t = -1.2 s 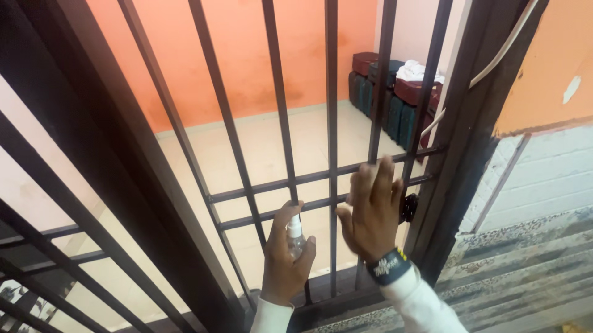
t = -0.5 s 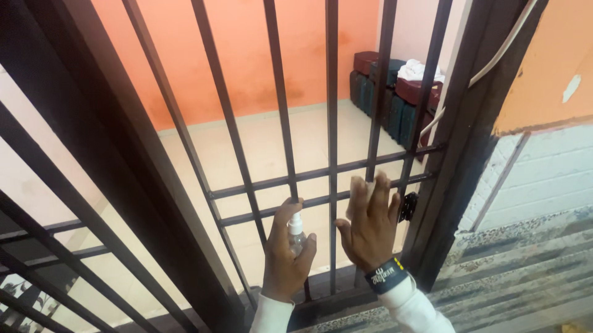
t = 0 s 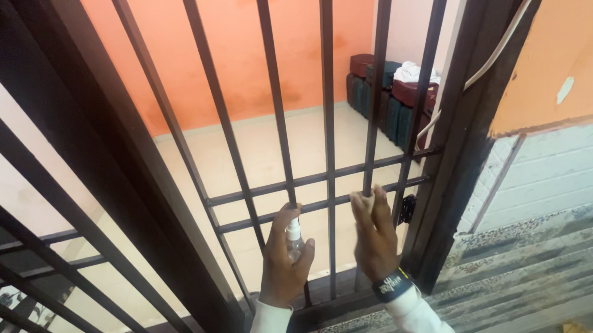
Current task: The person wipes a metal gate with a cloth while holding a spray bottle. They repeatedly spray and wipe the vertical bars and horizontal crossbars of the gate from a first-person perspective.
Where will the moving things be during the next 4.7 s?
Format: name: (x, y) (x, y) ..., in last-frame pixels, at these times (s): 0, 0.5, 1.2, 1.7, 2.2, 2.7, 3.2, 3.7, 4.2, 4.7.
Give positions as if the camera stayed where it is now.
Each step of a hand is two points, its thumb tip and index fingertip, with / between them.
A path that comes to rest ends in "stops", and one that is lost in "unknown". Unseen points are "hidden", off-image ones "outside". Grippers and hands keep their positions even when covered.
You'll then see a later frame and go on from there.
small clear spray bottle: (294, 241) (295, 246) (322, 278) (323, 286) (332, 291) (335, 293) (332, 296) (328, 292) (326, 294) (321, 294)
small beige cloth: (367, 203) (408, 186) (442, 174) (441, 181) (421, 224) (420, 208) (412, 220) (395, 211) (402, 271) (370, 207)
left hand: (311, 241)/(297, 213) (312, 242)/(299, 214) (334, 272)/(320, 242) (338, 282)/(324, 249) (347, 288)/(333, 256) (350, 293)/(335, 257) (348, 296)/(332, 263) (344, 292)/(329, 260) (339, 293)/(325, 262) (336, 291)/(320, 261)
right hand: (359, 211)/(358, 191) (397, 199)/(394, 177) (424, 183)/(424, 167) (434, 181)/(445, 177) (417, 225)/(418, 221) (419, 207)/(415, 210) (405, 225)/(403, 219) (397, 212)/(392, 209) (406, 273)/(396, 269) (382, 201)/(367, 208)

